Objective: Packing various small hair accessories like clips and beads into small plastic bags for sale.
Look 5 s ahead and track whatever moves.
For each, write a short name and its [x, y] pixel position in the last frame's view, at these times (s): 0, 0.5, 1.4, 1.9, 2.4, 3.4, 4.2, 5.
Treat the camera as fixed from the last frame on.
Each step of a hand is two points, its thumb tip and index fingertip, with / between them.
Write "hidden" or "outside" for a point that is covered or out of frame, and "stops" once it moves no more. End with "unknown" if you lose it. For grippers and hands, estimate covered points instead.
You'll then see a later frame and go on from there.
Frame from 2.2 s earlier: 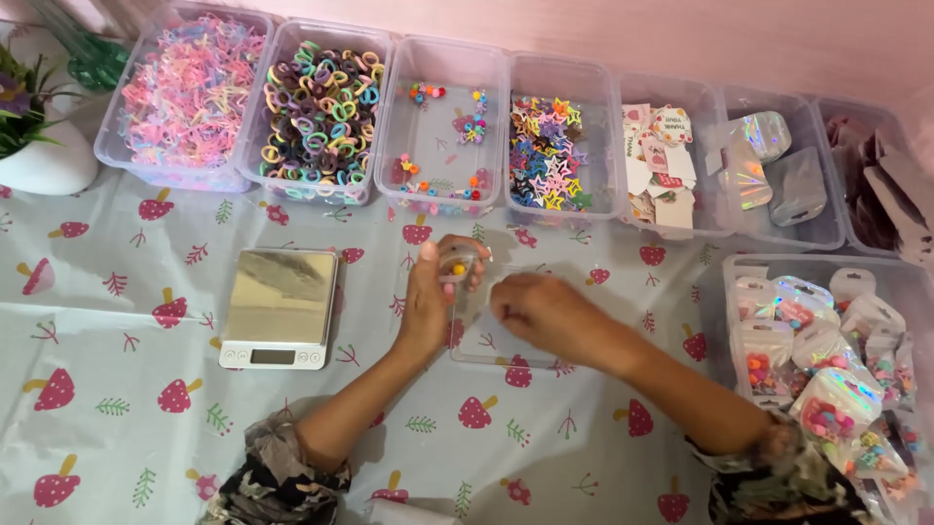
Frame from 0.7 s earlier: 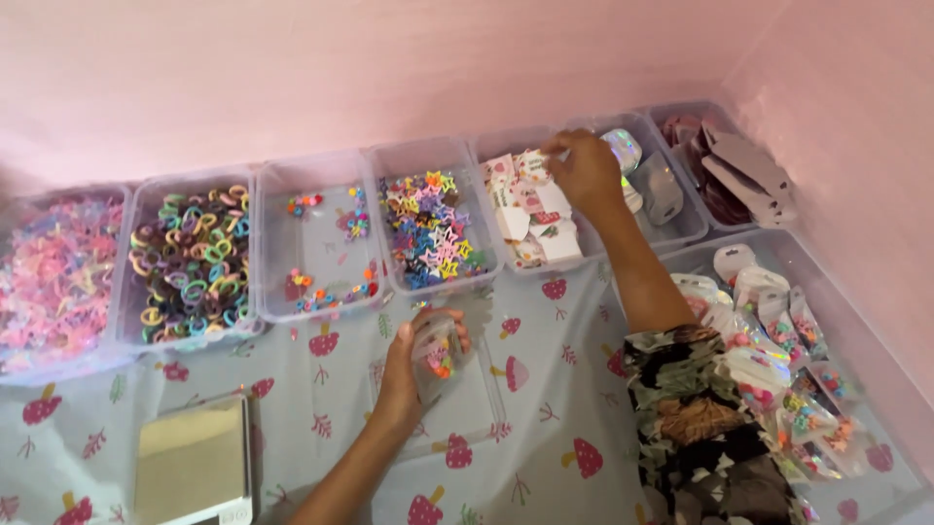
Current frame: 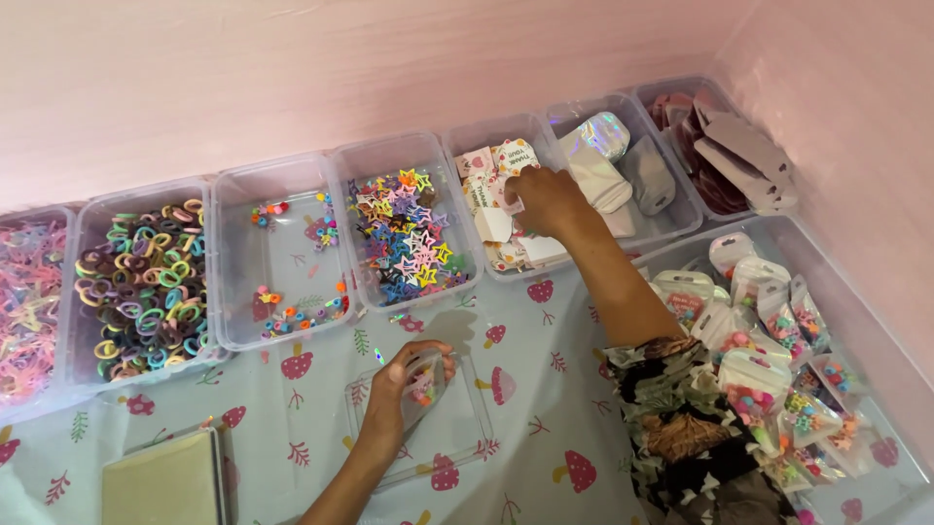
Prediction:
holographic pouch with colorful clips: [423, 382] [422, 380] [426, 382] [429, 384] [422, 395] [399, 400] [408, 361] [413, 370]
small thank-you card: hidden [517, 185] [384, 320] [381, 374] [386, 384] hidden hidden hidden
left hand: [397, 362]/[449, 354] [395, 362]/[449, 351] [364, 352]/[449, 347] [367, 356]/[446, 345] [364, 358]/[446, 347] [344, 361]/[435, 344] [415, 360]/[412, 340] [410, 350]/[403, 343]
right hand: [526, 223]/[513, 205] [520, 195]/[525, 192] [376, 323]/[368, 316] [392, 359]/[378, 361] [392, 371]/[386, 382] [406, 384]/[394, 382] [417, 347]/[401, 350] [411, 347]/[397, 312]

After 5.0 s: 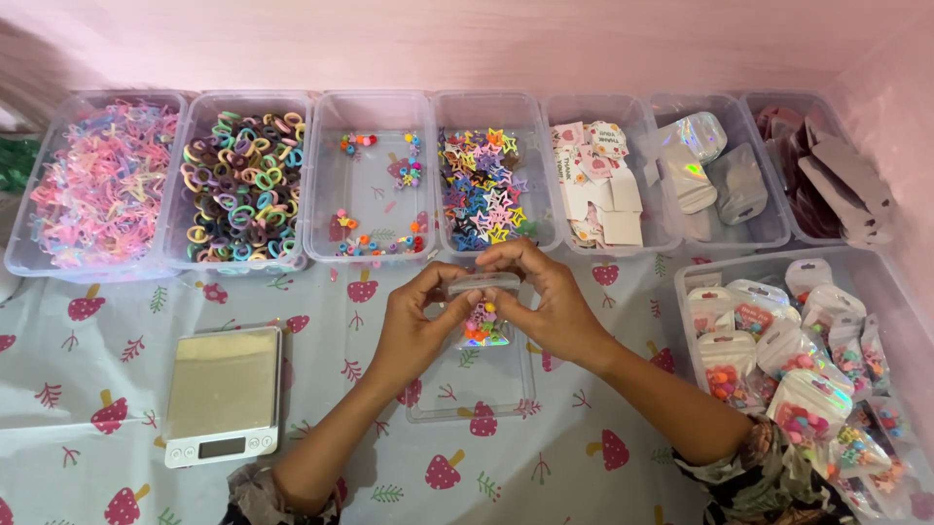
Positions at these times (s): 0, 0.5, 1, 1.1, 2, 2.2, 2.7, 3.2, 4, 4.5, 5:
holographic pouch with colorful clips: [483, 312] [483, 324] [547, 263] [626, 263] hidden hidden hidden hidden [737, 371] stops
holographic zip pouch: hidden hidden hidden hidden hidden hidden [684, 142] [708, 122] [446, 303] [450, 318] [440, 324]
left hand: [484, 293]/[477, 285] [480, 297]/[478, 291] [448, 307]/[449, 279] [441, 312]/[441, 286] [470, 317]/[466, 294] [469, 319]/[467, 297] [469, 317]/[464, 299] [469, 317]/[466, 301] [423, 298]/[408, 267] [445, 318]/[431, 276] [429, 304]/[396, 256]
right hand: [486, 291]/[480, 254] [487, 299]/[472, 273] [562, 235]/[553, 216] [638, 233]/[628, 201] [612, 174]/[602, 164] [589, 192]/[592, 163] [669, 183]/[698, 147] [745, 132]/[735, 98] [469, 284]/[450, 249] [461, 288]/[454, 284] [463, 289]/[451, 280]

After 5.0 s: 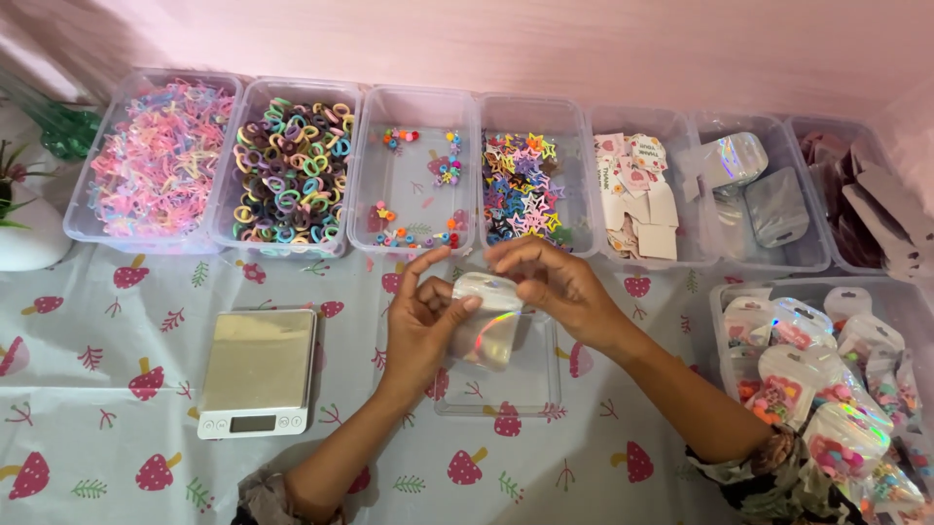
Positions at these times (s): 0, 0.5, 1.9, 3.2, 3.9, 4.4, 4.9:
holographic zip pouch: [486, 318] [501, 296] [499, 292] [496, 287] [500, 291] [489, 304] [470, 340]
left hand: [474, 298]/[443, 248] [475, 306]/[491, 282] [477, 308]/[490, 309] [485, 314]/[496, 306] [491, 325]/[496, 324] [486, 314]/[482, 311] [512, 369]/[514, 346]
right hand: [515, 285]/[501, 275] [509, 290]/[507, 252] [505, 292]/[507, 256] [505, 311]/[496, 316] [511, 300]/[514, 315] [500, 335]/[481, 321] [483, 341]/[469, 345]

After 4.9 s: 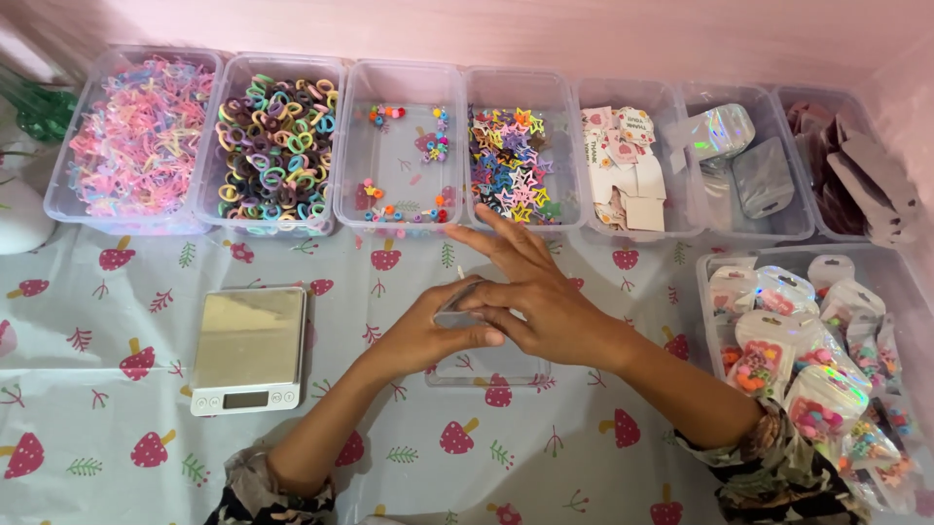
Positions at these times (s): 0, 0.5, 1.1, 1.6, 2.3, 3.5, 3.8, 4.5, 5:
holographic zip pouch: [458, 309] [456, 311] [383, 302] [375, 294] [371, 292] [374, 294] [371, 293] [368, 288] [366, 285]
left hand: [501, 338]/[503, 315] [503, 346]/[499, 304] [386, 271]/[397, 272] [374, 270]/[388, 265] [374, 269]/[387, 262] [375, 270]/[386, 261] [372, 268]/[382, 259] stops
right hand: [471, 310]/[458, 315] [474, 325]/[468, 325] [489, 257]/[464, 244] [391, 210]/[363, 178] [402, 224]/[398, 224] [492, 297]/[481, 304] [495, 274]/[482, 277] [393, 209]/[384, 205] [423, 230]/[415, 226]

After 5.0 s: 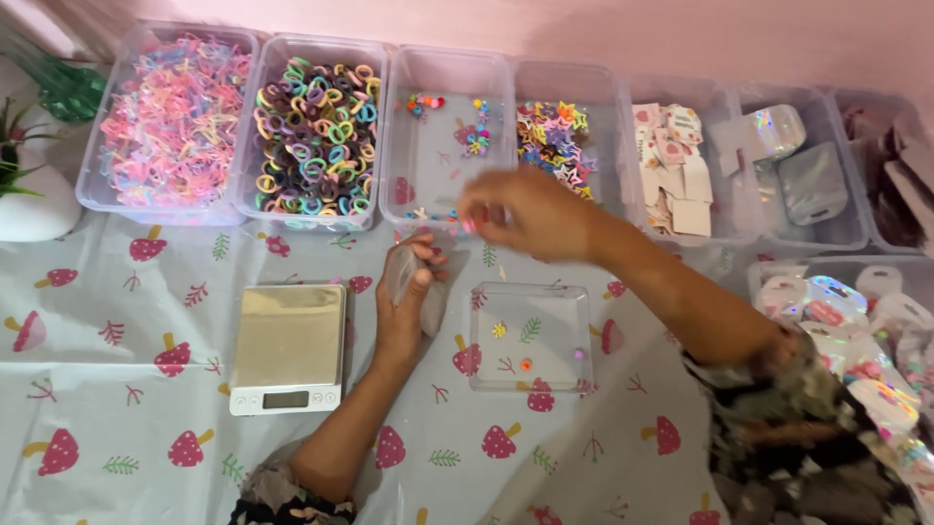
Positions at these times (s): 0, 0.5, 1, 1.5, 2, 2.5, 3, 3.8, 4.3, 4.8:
pink bead clip: [468, 226] [539, 338] stops
blue mini clip: hidden hidden hidden hidden hidden hidden [538, 337] [485, 342] stops
green mini clip: hidden hidden hidden hidden hidden hidden [555, 343] [536, 318] [527, 352] [511, 384]
yellow mini clip: hidden hidden hidden hidden hidden hidden [553, 338] [550, 316] [552, 346] [554, 377]
right hand: [480, 233]/[472, 229] [528, 279]/[515, 273] [455, 135]/[451, 129] [457, 193]/[447, 194] [447, 198]/[442, 200] [498, 238]/[484, 234] [556, 334]/[547, 329] [549, 320]/[520, 318] [540, 349]/[501, 343] [535, 248]/[510, 239]

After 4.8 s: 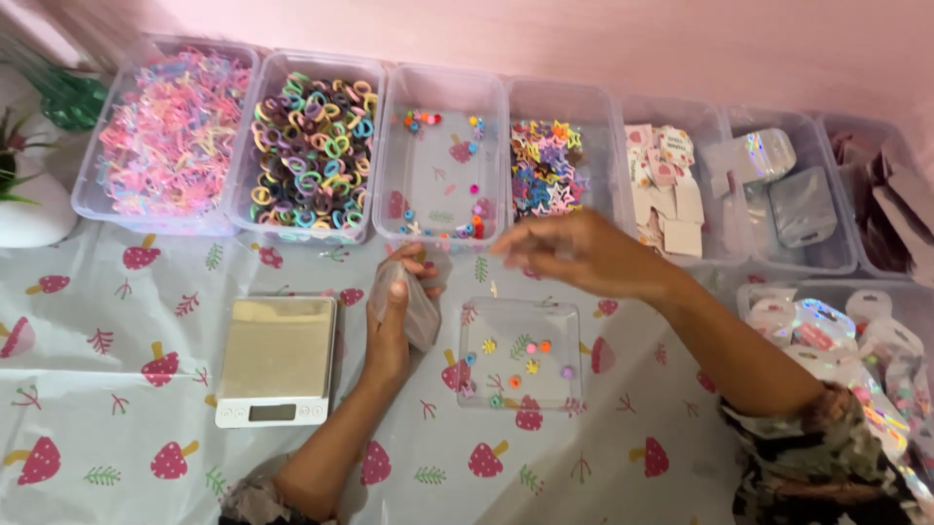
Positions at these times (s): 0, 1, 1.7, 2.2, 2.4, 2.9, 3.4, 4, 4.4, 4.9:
holographic zip pouch: [407, 303] [417, 309] [472, 336] [471, 349] [475, 353] [496, 361] [501, 356] [477, 326] [495, 341] [483, 328]
orange bead clip: [544, 346] hidden hidden hidden hidden hidden hidden hidden [546, 320] [481, 350]
magenta bead clip: hidden [534, 333] [504, 358] [482, 376] [485, 380] [502, 383] [498, 379] [472, 357] [488, 369] [477, 360]
left hand: [398, 279]/[421, 271] [466, 306]/[446, 296] [490, 358]/[505, 312] [415, 352]/[512, 315] [421, 347]/[518, 319] [485, 365]/[531, 345] [505, 326]/[541, 338] [460, 303]/[503, 292] [486, 319]/[528, 304] [463, 313]/[504, 293]
right hand: [524, 266]/[499, 256] [530, 343]/[521, 338] [549, 338]/[535, 329] [546, 358]/[527, 354] [551, 355]/[531, 352] [513, 359]/[504, 355] [525, 341]/[525, 348] [545, 350]/[534, 337] [559, 326]/[538, 314] [572, 372]/[557, 363]

